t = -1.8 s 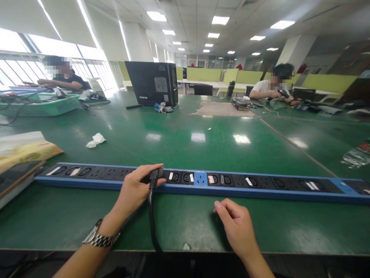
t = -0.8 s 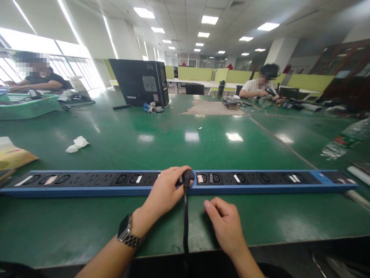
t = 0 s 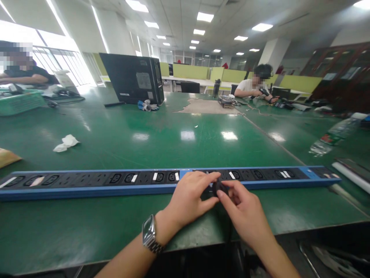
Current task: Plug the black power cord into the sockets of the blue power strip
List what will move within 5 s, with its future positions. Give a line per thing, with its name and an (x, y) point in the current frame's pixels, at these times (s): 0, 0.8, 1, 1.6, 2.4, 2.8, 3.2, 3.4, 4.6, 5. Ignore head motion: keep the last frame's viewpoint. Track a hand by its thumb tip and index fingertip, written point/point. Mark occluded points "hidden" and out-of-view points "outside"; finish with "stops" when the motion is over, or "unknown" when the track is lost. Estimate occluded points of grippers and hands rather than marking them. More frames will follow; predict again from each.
black power cord with plug: (219, 189) (227, 173) (228, 172) (282, 171) (273, 156) (241, 168) (233, 182) (215, 190) (152, 177) (187, 177)
left hand: (217, 196)/(223, 176) (203, 185)/(201, 172) (203, 185)/(202, 172) (203, 184)/(202, 171) (198, 224)/(201, 187) unknown
right hand: (223, 190)/(223, 185) (225, 168)/(229, 172) (224, 172)/(228, 172) (276, 168)/(279, 170) (272, 156)/(275, 158) (243, 170)/(243, 166) (232, 186)/(232, 178) (218, 198)/(214, 186) (224, 205)/(223, 209) (225, 206)/(224, 210)

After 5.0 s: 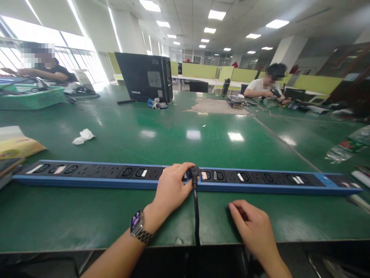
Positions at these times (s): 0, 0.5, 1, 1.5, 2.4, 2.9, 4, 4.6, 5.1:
black power cord with plug: (194, 175) (190, 175) (185, 171) (210, 182) (245, 169) (274, 173) (287, 177) (284, 178) (219, 194)
left hand: (193, 177)/(195, 168) (193, 177)/(194, 168) (192, 175)/(191, 168) (206, 186)/(211, 171) (204, 176)/(201, 169) (204, 176)/(201, 169) (204, 176)/(201, 169) (203, 176)/(200, 169) (217, 200)/(222, 181)
right hand: (231, 207)/(230, 211) (232, 207)/(230, 212) (233, 207)/(231, 211) (239, 202)/(233, 201) (241, 166)/(239, 166) (271, 174)/(270, 172) (285, 174)/(284, 173) (286, 172)/(287, 172) (217, 206)/(218, 179)

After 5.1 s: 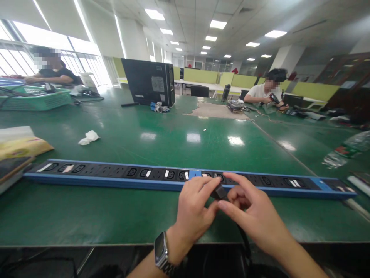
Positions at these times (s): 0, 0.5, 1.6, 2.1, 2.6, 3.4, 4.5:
black power cord with plug: (220, 193) (149, 176) (197, 177) (223, 178) (235, 177) (236, 178) (286, 181)
left hand: (218, 199)/(223, 181) (155, 176)/(154, 167) (194, 180)/(199, 171) (224, 180)/(226, 171) (233, 179)/(236, 170) (233, 180)/(235, 171) (236, 183)/(237, 174)
right hand: (219, 203)/(219, 179) (227, 209)/(223, 207) (224, 208)/(222, 212) (225, 208)/(223, 214) (245, 208)/(240, 214) (244, 206)/(239, 213) (281, 179)/(282, 177)

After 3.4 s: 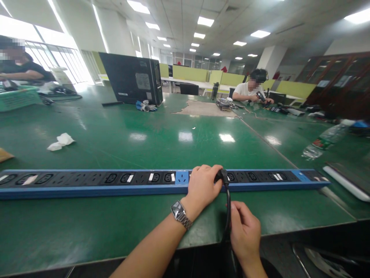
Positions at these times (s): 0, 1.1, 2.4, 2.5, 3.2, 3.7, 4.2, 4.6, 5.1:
black power cord with plug: (224, 177) (270, 176) (130, 181) (135, 179) (129, 180) (178, 175) (184, 178) (220, 195) (224, 176)
left hand: (221, 179)/(223, 170) (223, 182)/(224, 173) (141, 179)/(138, 169) (145, 179)/(143, 169) (137, 179)/(138, 167) (182, 178)/(183, 167) (183, 182)/(184, 174) (215, 196)/(218, 184) (195, 180)/(195, 174)
right hand: (231, 206)/(226, 212) (266, 175)/(267, 173) (227, 201)/(224, 204) (228, 200)/(225, 204) (228, 200)/(225, 206) (227, 201)/(225, 206) (227, 200)/(225, 206) (217, 202)/(218, 187) (223, 174)/(223, 172)

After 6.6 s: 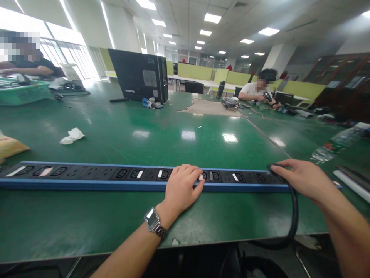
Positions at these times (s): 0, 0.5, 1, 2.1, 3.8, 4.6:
black power cord with plug: (273, 169) (278, 177) (275, 175) (140, 176) (282, 178) (277, 175)
left hand: (203, 179)/(204, 174) (203, 179)/(204, 176) (205, 180)/(205, 166) (150, 175)/(149, 165) (198, 183)/(197, 170) (199, 185)/(197, 167)
right hand: (270, 166)/(273, 170) (276, 175)/(276, 175) (277, 171)/(280, 173) (234, 207)/(231, 210) (279, 177)/(277, 173) (275, 174)/(276, 172)

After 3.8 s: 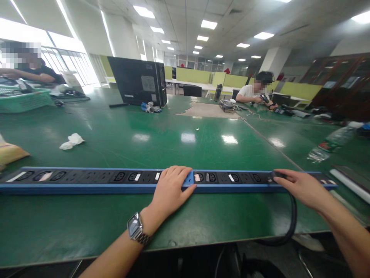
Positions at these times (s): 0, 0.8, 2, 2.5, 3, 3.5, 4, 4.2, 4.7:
black power cord with plug: (276, 178) (273, 175) (143, 178) (142, 181) (188, 176) (223, 191) (248, 176) (229, 175) (228, 176)
left hand: (194, 184)/(193, 172) (195, 186)/(193, 169) (152, 179)/(150, 168) (151, 178)/(149, 170) (191, 178)/(190, 170) (217, 191)/(223, 174) (196, 196)/(198, 176) stops
right hand: (274, 177)/(272, 173) (271, 174)/(272, 173) (238, 197)/(235, 200) (238, 197)/(236, 200) (238, 197)/(236, 202) (221, 195)/(221, 182) (248, 174)/(245, 169) (230, 173)/(227, 168) (225, 172)/(223, 169)

